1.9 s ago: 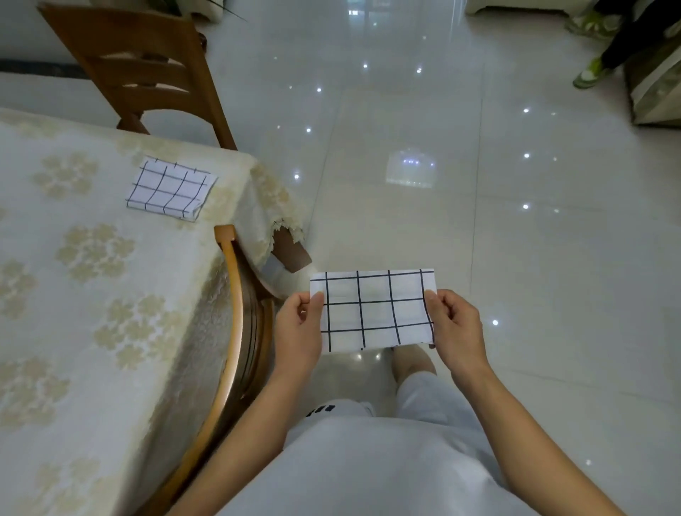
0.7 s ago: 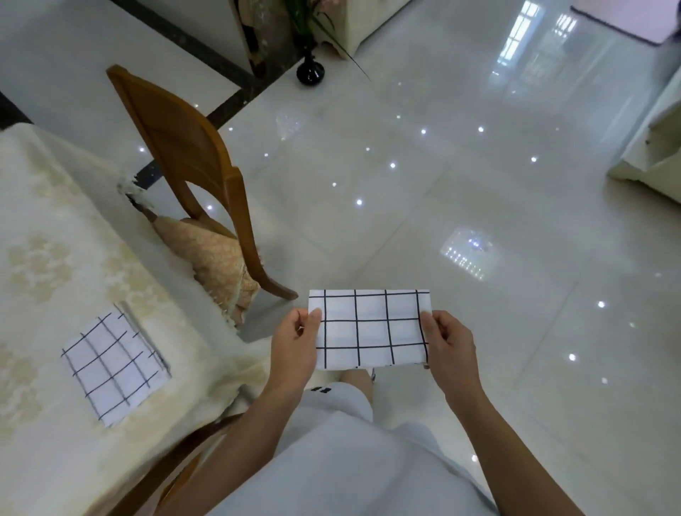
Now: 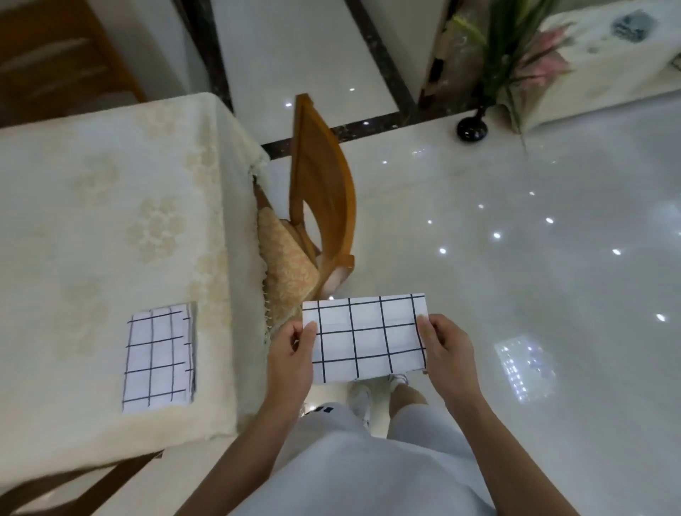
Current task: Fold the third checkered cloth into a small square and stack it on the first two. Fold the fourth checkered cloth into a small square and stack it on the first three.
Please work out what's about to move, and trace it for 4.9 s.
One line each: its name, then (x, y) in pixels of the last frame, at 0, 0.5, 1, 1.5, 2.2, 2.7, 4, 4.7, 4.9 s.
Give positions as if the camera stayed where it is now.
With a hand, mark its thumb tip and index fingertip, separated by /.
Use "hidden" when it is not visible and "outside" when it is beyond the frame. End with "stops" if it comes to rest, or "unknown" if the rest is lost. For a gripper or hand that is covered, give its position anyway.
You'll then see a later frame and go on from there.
white checkered cloth: (366, 337) (279, 295) (221, 335) (175, 351) (170, 356) (157, 358) stops
left hand: (312, 325)/(307, 349) (224, 323)/(242, 340) (174, 394)/(191, 386) (132, 408)/(150, 403) (131, 410)/(142, 409) (108, 422)/(107, 431) (222, 369)/(191, 384) outside outside
right hand: (423, 319)/(415, 338) (301, 236)/(306, 253) (213, 275)/(227, 288) (148, 303)/(170, 304) (142, 311)/(160, 312) (138, 305)/(139, 300) (231, 337)/(201, 323) outside/(169, 515) outside

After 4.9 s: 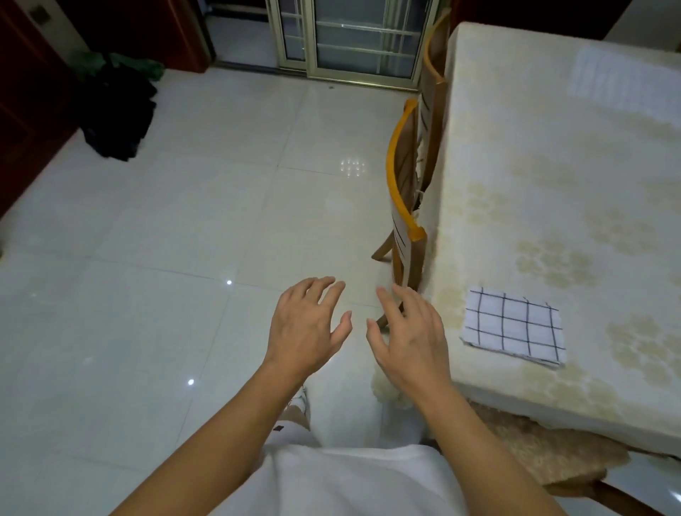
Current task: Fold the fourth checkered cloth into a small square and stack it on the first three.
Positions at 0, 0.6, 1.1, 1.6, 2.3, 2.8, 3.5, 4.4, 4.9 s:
left hand: (347, 313)/(335, 291) (273, 184)/(272, 175) (293, 118)/(292, 113) (331, 55)/(328, 55) outside outside outside outside outside
right hand: (374, 322)/(384, 294) (294, 189)/(310, 178) (312, 120)/(323, 117) (351, 60)/(360, 65) outside outside outside outside outside

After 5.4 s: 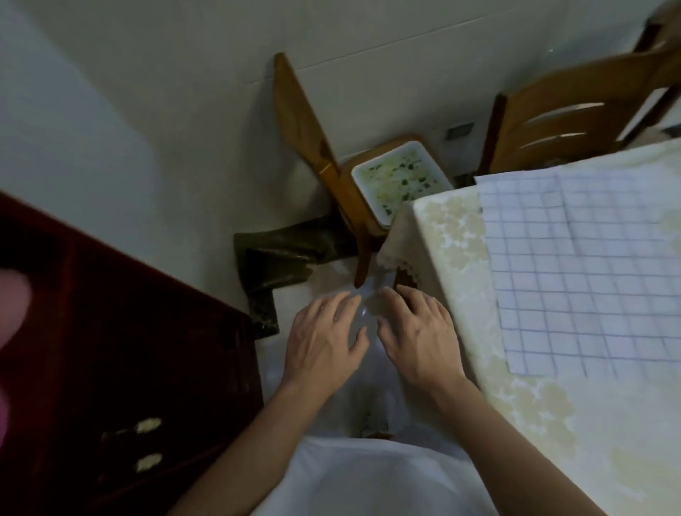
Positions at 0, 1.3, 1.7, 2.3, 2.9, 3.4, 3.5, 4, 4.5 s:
white checkered cloth: (585, 271) (595, 217) (592, 223) (590, 222) (587, 227) (579, 226) (576, 226) (569, 272) (574, 316)
left hand: (362, 330)/(352, 302) (488, 233)/(518, 240) (486, 235)/(510, 242) (485, 220)/(510, 231) (487, 226)/(509, 233) (483, 235)/(502, 238) (479, 239)/(499, 241) (439, 247)/(467, 251) (436, 262)/(456, 268)
right hand: (383, 320)/(391, 295) (501, 278)/(537, 277) (498, 283)/(531, 279) (496, 280)/(529, 277) (503, 286)/(527, 285) (499, 298)/(529, 296) (486, 298)/(528, 298) (519, 378)/(540, 355) (515, 458)/(535, 431)

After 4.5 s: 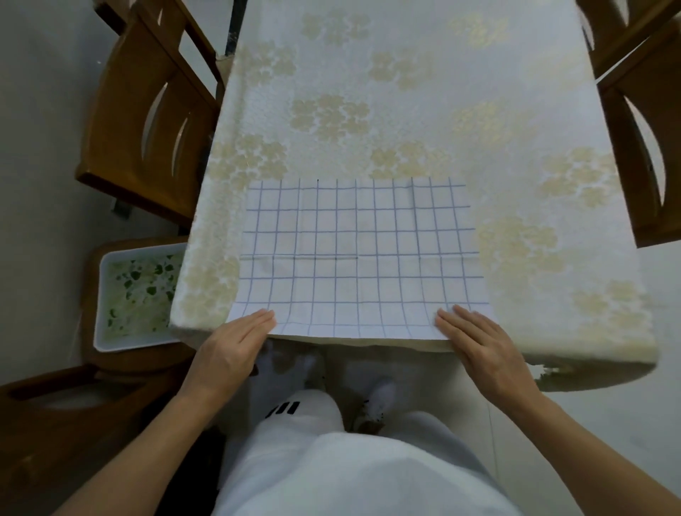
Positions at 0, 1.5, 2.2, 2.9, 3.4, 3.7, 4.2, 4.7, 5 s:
white checkered cloth: (358, 259) (360, 212) (361, 215) (361, 214) (367, 207) (379, 218) (390, 210) stops
left hand: (252, 341)/(268, 321) (325, 200)/(320, 179) (324, 235)/(320, 204) (331, 216)/(330, 185) (378, 216)/(392, 190) (433, 206)/(457, 202) (478, 204)/(483, 207) (483, 209)/(479, 210) (477, 211)/(475, 206)
right hand: (458, 346)/(441, 319) (380, 202)/(391, 178) (383, 229)/(399, 199) (402, 211)/(418, 181) (429, 213)/(445, 193) (465, 237)/(476, 223) (478, 236)/(487, 225) (480, 229)/(483, 229) (478, 222)/(484, 226)

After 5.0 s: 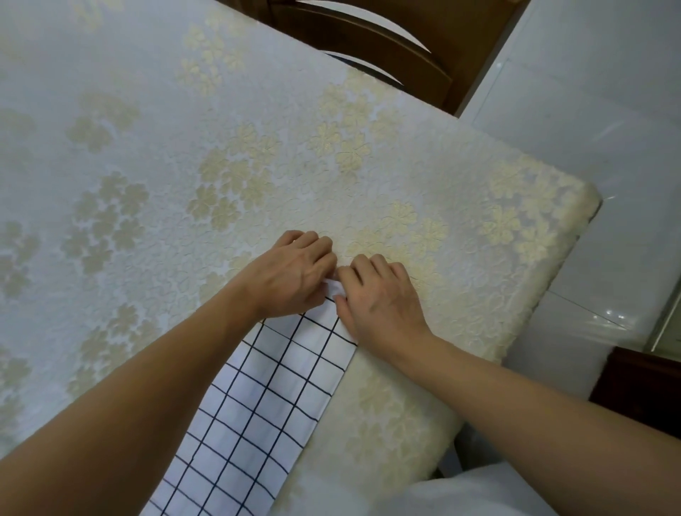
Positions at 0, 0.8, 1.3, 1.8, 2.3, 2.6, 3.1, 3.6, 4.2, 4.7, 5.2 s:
white checkered cloth: (264, 402) (297, 357) (277, 402) (250, 436) (251, 436) (248, 442) (253, 439) (261, 418) (256, 424) stops
left hand: (326, 280)/(319, 271) (352, 226)/(360, 220) (303, 274)/(316, 253) (203, 473)/(220, 455) (213, 502)/(226, 480) (186, 500)/(209, 460) (242, 443)/(210, 409) (249, 418)/(208, 394) (258, 456)/(210, 442) (240, 439)/(189, 425) (254, 422)/(232, 383)
right hand: (341, 287)/(349, 281) (367, 223)/(374, 225) (341, 272)/(339, 276) (259, 491)/(241, 467) outside/(247, 495) outside/(239, 496) (240, 426)/(231, 366) (260, 398)/(248, 334) (292, 409)/(267, 349) (268, 407)/(243, 350) (300, 391)/(288, 340)

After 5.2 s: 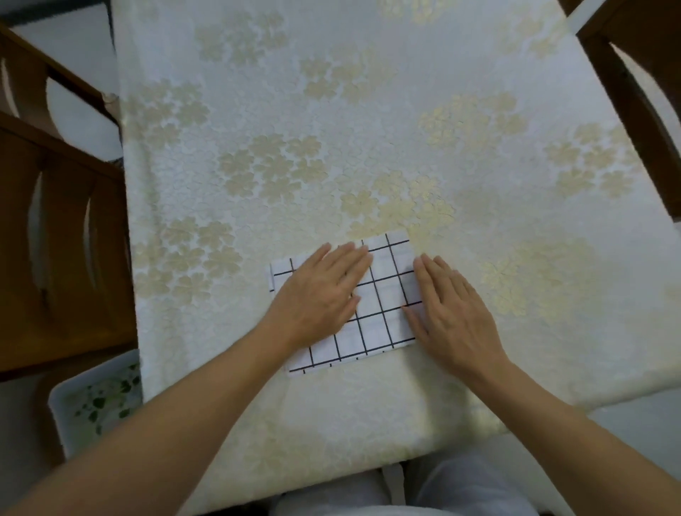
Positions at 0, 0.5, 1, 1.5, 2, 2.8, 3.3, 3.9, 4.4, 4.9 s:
white checkered cloth: (351, 301) (357, 318) (355, 311) (356, 310) (395, 296) (375, 298) (371, 304) (366, 308) (374, 310) (373, 306)
left hand: (358, 296)/(366, 256) (403, 270)/(425, 266) (414, 265)/(423, 265) (413, 268)/(418, 268) (448, 241)/(444, 240) (346, 281)/(382, 278) (325, 314)/(340, 309) (369, 299)/(394, 264) (358, 281)/(376, 241) (344, 256)/(338, 241)
right hand: (410, 304)/(426, 264) (425, 309)/(435, 289) (425, 299)/(437, 295) (413, 292)/(432, 293) (464, 264)/(467, 262) (401, 334)/(404, 307) (357, 361)/(374, 335) (360, 313)/(405, 283) (380, 344)/(429, 316) (410, 359)/(417, 366)

